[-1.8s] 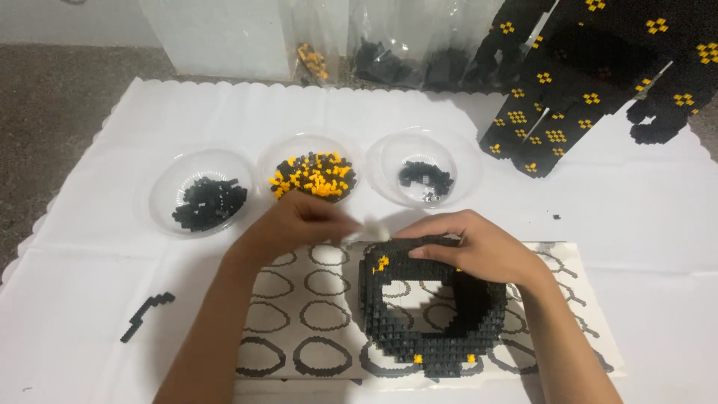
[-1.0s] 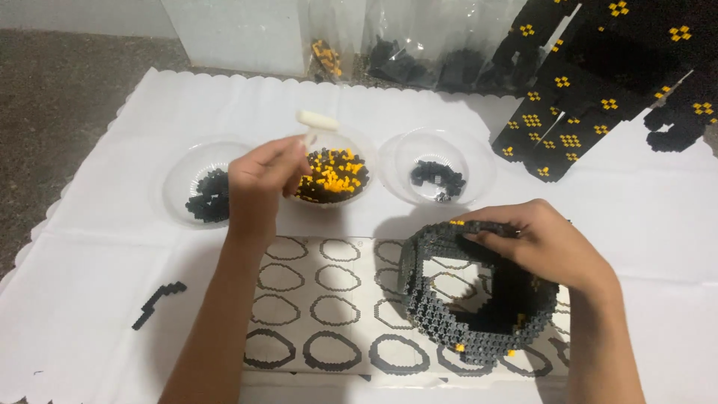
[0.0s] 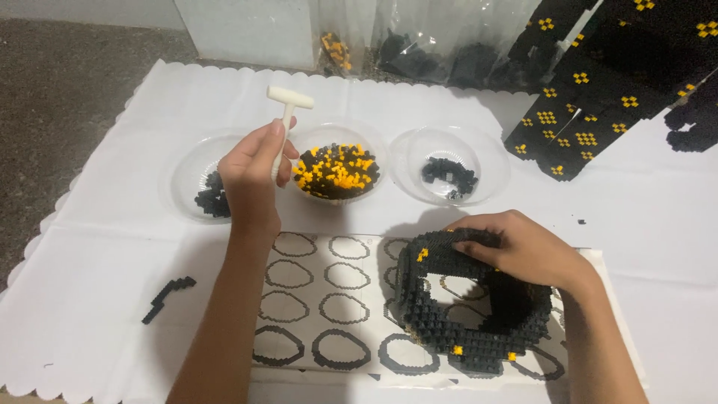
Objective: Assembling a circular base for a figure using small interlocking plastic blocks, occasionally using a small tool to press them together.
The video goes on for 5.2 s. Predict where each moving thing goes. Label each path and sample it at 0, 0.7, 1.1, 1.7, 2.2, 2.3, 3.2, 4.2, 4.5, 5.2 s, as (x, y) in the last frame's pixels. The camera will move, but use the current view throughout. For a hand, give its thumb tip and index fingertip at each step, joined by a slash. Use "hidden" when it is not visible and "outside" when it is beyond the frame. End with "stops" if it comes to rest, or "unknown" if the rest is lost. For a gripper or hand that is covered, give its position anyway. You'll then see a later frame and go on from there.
black ring-shaped block assembly: (475, 301) (476, 300) (475, 302) (480, 319) (479, 319) (478, 318) (478, 317) (478, 305) (475, 309) (473, 313)
small white plastic hammer: (285, 123) (305, 149) (313, 169) (304, 170) stops
zigzag strip of black blocks: (163, 296) (163, 296) (163, 296) (163, 296) (163, 296) (163, 296) (163, 296) (163, 296) (167, 295) (221, 273)
left hand: (272, 123)/(288, 123) (290, 149)/(292, 146) (304, 167)/(299, 163) (400, 208)/(406, 204) (406, 213)/(411, 215) (407, 221)/(414, 218) (378, 194)/(389, 185) (274, 189)/(278, 180) (182, 288)/(180, 269) (241, 263)/(253, 248)
right hand: (460, 242)/(441, 236) (459, 243)/(439, 237) (465, 243)/(447, 236) (483, 265)/(443, 246) (482, 265)/(443, 247) (481, 266)/(443, 248) (479, 264)/(445, 248) (473, 253)/(449, 237) (467, 255)/(445, 240) (456, 262)/(433, 239)

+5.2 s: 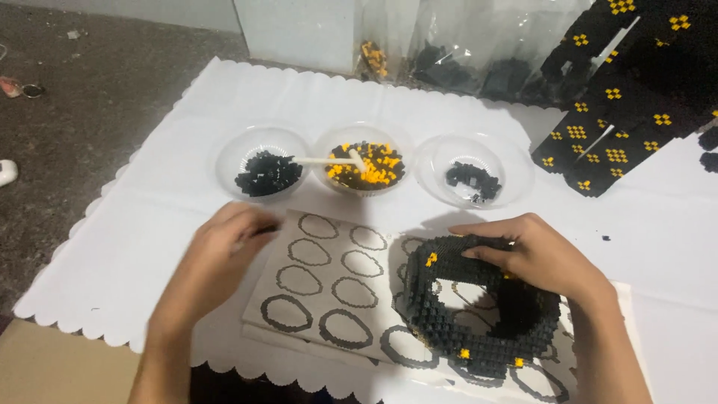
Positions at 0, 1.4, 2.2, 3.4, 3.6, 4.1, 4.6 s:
zigzag strip of black blocks: (254, 236) (440, 214) (439, 216) (451, 221) (420, 195) (243, 239) (228, 250)
small black block piece: hidden hidden hidden hidden (451, 245) (474, 213) (445, 217)
left hand: (270, 233)/(281, 223) (453, 222)/(458, 205) (452, 219)/(458, 203) (442, 223)/(453, 220) (420, 196)/(431, 190) (260, 238)/(268, 231) (423, 240)/(434, 213)
right hand: (469, 256)/(449, 233) (461, 227)/(455, 221) (461, 238)/(467, 204) (452, 247)/(460, 234) (445, 260)/(456, 247) (473, 222)/(473, 217) (444, 230)/(450, 185)

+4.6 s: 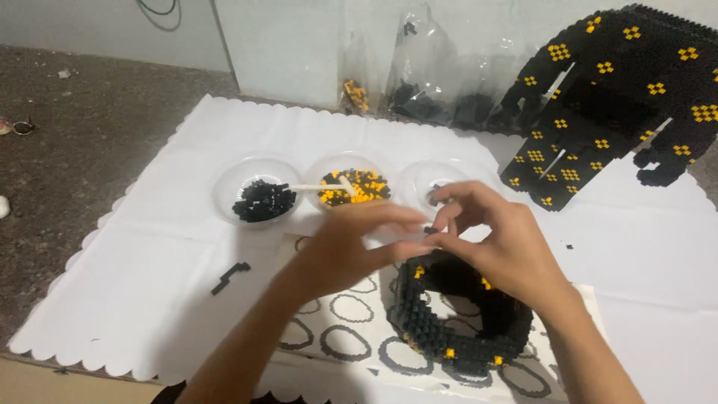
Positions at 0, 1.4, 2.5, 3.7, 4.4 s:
black ring-shaped block assembly: (463, 314) (464, 294) (450, 280) (453, 282) (455, 283)
small black block piece: (431, 230) (389, 203) (390, 198) (435, 244) (437, 243)
left hand: (415, 249)/(422, 226) (387, 210)/(392, 199) (386, 206)/(389, 196) (432, 244)/(428, 245) (433, 246)/(430, 245)
right hand: (431, 241)/(434, 202) (470, 254)/(455, 232) (457, 233)/(443, 221) (445, 246)/(441, 227) (447, 245)/(442, 228)

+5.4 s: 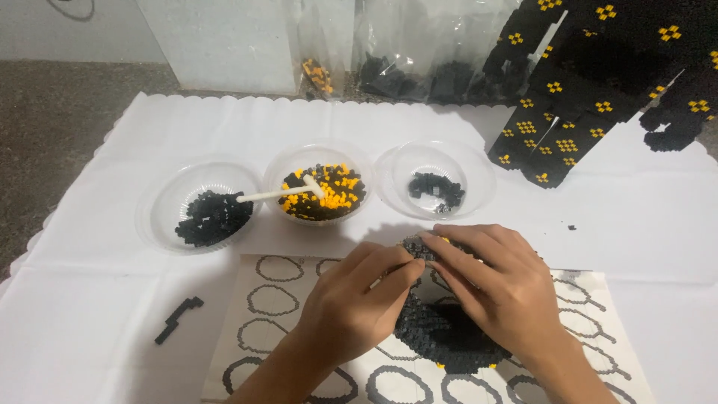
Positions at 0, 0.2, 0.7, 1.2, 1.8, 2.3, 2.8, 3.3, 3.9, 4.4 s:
black ring-shaped block assembly: (453, 306) (456, 306) (458, 307) (452, 306) (452, 307) (449, 308) (463, 312) (473, 314) (471, 319) (469, 322)
left hand: (406, 263)/(416, 268) (407, 264)/(416, 268) (409, 264)/(418, 267) (414, 267)/(422, 250) (422, 276)/(426, 237) (411, 267)/(424, 229) (381, 267)/(387, 234) (169, 327)/(150, 303) (225, 275)/(218, 255) (244, 233)/(263, 203)
right hand: (437, 261)/(428, 240) (440, 261)/(430, 240) (439, 261)/(432, 240) (436, 263)/(428, 241) (437, 270)/(427, 251) (434, 263)/(426, 243) (419, 274)/(428, 242) (426, 275)/(433, 246) stops

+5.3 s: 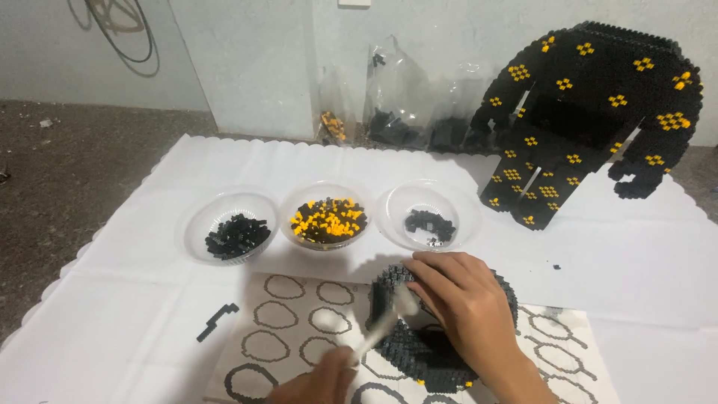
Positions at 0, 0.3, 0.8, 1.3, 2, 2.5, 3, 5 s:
black ring-shaped block assembly: (440, 328) (440, 327) (440, 330) (438, 326) (423, 336) (420, 359) (419, 364) (413, 363)
small white plastic hammer: (381, 328) (379, 321) (374, 309) (273, 317) (148, 326) (149, 327) (149, 326) (143, 333)
left hand: (348, 365)/(347, 359) (346, 361)/(343, 357) (340, 351)/(341, 342) unknown
right hand: (407, 284)/(408, 262) (408, 285)/(409, 263) (408, 286)/(408, 263) (418, 279)/(411, 261) (421, 288)/(410, 272) (402, 310)/(396, 296) (406, 317)/(399, 300) (406, 320)/(399, 299)

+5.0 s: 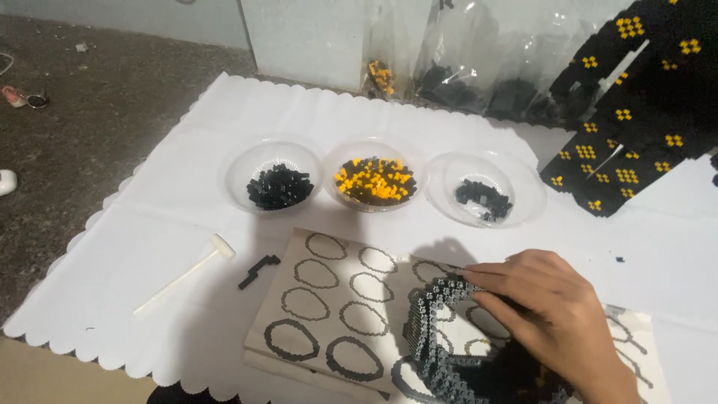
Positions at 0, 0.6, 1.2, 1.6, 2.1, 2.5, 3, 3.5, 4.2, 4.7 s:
black ring-shaped block assembly: (485, 346) (484, 344) (477, 326) stops
zigzag strip of black blocks: (257, 269) (259, 269) (395, 206) (423, 224) (437, 241) (438, 245) (422, 229) (395, 212) (399, 216) (399, 225)
right hand: (474, 299)/(468, 275) (455, 283)/(449, 270) (450, 272)/(439, 258) (454, 263)/(443, 226) (450, 253)/(449, 237) (453, 255)/(455, 229) (432, 240)/(427, 220) (397, 222)/(397, 215) (402, 225)/(397, 231) (402, 233)/(401, 249)

